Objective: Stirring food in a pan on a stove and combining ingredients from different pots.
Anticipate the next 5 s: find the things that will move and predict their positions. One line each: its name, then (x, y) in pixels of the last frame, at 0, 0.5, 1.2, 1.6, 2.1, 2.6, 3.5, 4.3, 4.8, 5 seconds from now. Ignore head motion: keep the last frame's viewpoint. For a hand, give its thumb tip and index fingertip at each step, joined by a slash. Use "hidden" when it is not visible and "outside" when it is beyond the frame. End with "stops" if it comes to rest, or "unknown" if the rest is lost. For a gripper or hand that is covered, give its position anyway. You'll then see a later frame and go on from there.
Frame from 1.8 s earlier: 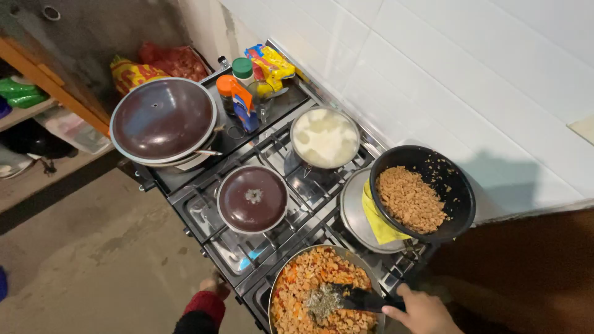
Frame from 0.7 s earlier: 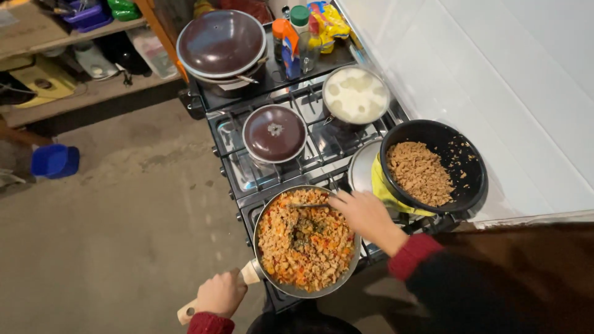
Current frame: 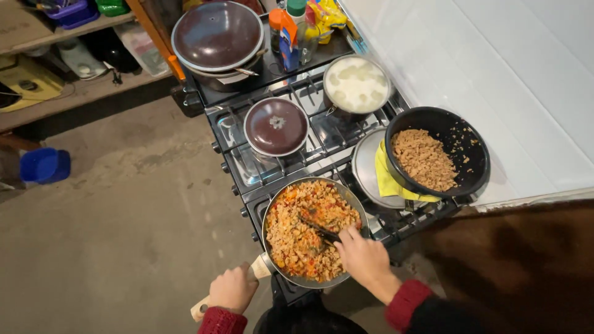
black spatula: (327, 233) (308, 246) (335, 242) (327, 248) (319, 254) (330, 245) (328, 238) (323, 242) (326, 198) (318, 201)
right hand: (338, 243)/(346, 237) (319, 255)/(330, 252) (335, 246)/(345, 248) (332, 261)/(342, 253) (330, 266)/(337, 260) (335, 251)/(343, 248) (331, 248)/(341, 247) (328, 252)/(337, 250) (346, 209)/(341, 202) (341, 209)/(335, 205)

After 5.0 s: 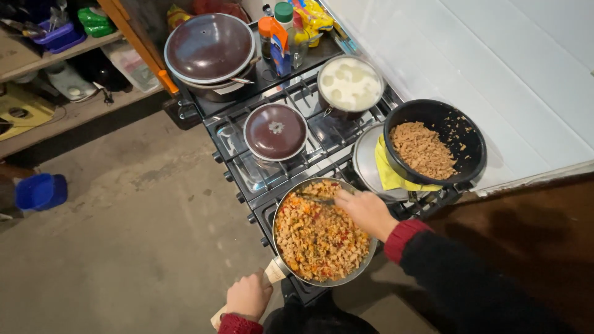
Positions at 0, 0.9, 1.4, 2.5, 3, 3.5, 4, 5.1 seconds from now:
black spatula: (327, 200) (344, 215) (345, 186) (336, 225) (340, 194) (347, 230) (343, 218) (374, 244)
right hand: (350, 206)/(344, 203) (359, 222)/(361, 219) (362, 189)/(358, 187) (342, 231)/(353, 233) (354, 204)/(355, 199) (357, 235)/(362, 232) (358, 224)/(361, 220) (380, 257)/(388, 257)

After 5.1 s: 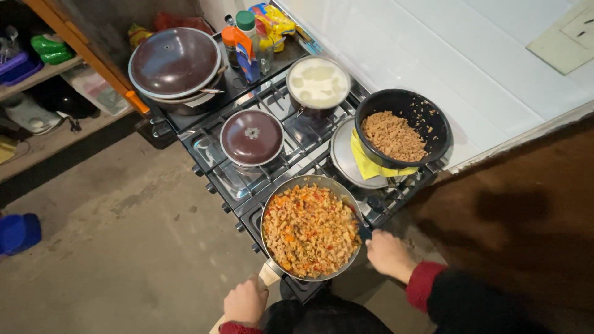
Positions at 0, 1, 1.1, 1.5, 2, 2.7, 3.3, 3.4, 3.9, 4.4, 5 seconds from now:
black spatula: (363, 231) (323, 231) (329, 232) (319, 222) (326, 223) (348, 238) (312, 250) (321, 250) (329, 247) (303, 243) (282, 257)
left hand: (265, 289)/(255, 282) (263, 294)/(254, 287) (263, 293)/(254, 287) (262, 292)/(253, 284) (264, 292)/(254, 284) (261, 297)/(251, 293) (258, 301)/(257, 299) (258, 300)/(256, 299) (259, 299)/(259, 297) stops
right hand: (370, 242)/(377, 242) (336, 253)/(338, 244) (339, 249)/(341, 239) (331, 242)/(331, 234) (339, 239)/(340, 235) (345, 256)/(354, 254) (321, 270)/(327, 266) (327, 275)/(332, 267) (325, 257)/(331, 266) (305, 266)/(314, 260) (291, 281)/(294, 276)

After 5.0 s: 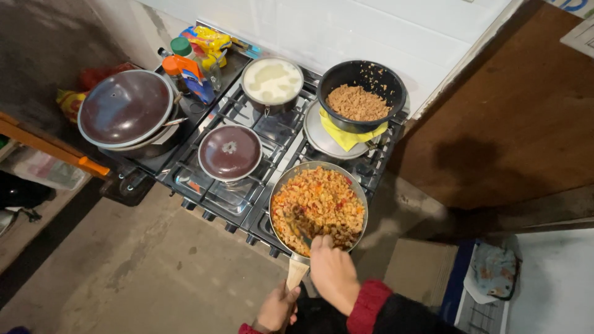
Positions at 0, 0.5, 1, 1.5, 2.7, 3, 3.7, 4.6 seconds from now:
black spatula: (305, 238) (320, 221) (311, 213) (320, 221) (322, 218) (332, 245) (330, 221) (339, 198)
right hand: (322, 254)/(322, 250) (334, 235)/(337, 231) (324, 228)/(326, 225) (330, 238)/(334, 230) (336, 232)/(337, 225) (349, 247)/(347, 243) (342, 230)/(346, 224) (358, 212)/(354, 206)

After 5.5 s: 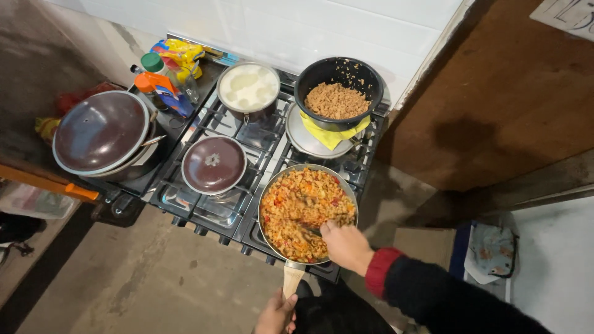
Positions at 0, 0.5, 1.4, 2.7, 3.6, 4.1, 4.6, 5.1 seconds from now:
black spatula: (316, 230) (309, 233) (309, 242) (324, 233) (331, 199) (326, 190) (324, 220) (317, 217)
right hand: (338, 240)/(333, 231) (324, 247)/(323, 235) (321, 252)/(325, 249) (343, 237)/(340, 233) (349, 204)/(341, 197) (343, 200)/(340, 194) (341, 231)/(341, 221) (331, 231)/(333, 218)

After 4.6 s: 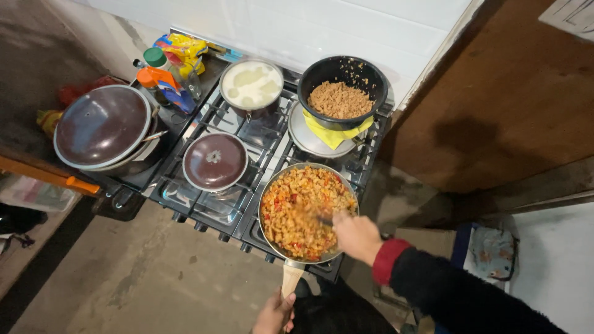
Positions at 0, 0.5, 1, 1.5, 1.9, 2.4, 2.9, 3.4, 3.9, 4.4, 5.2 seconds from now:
black spatula: (325, 220) (317, 216) (299, 223) (294, 228) (301, 221) (297, 216) (294, 231) (300, 244) (315, 226) (327, 198) (310, 205)
left hand: (294, 295)/(290, 285) (293, 294)/(290, 286) (293, 293)/(289, 285) (293, 295)/(294, 294) stops
right hand: (342, 231)/(342, 220) (332, 230)/(333, 218) (311, 236)/(316, 230) (305, 238)/(312, 234) (308, 234)/(317, 237) (307, 229)/(311, 232) (301, 247)/(310, 239) (316, 254)/(317, 248) (337, 236)/(333, 230) (341, 210)/(344, 206) (326, 217)/(327, 211)

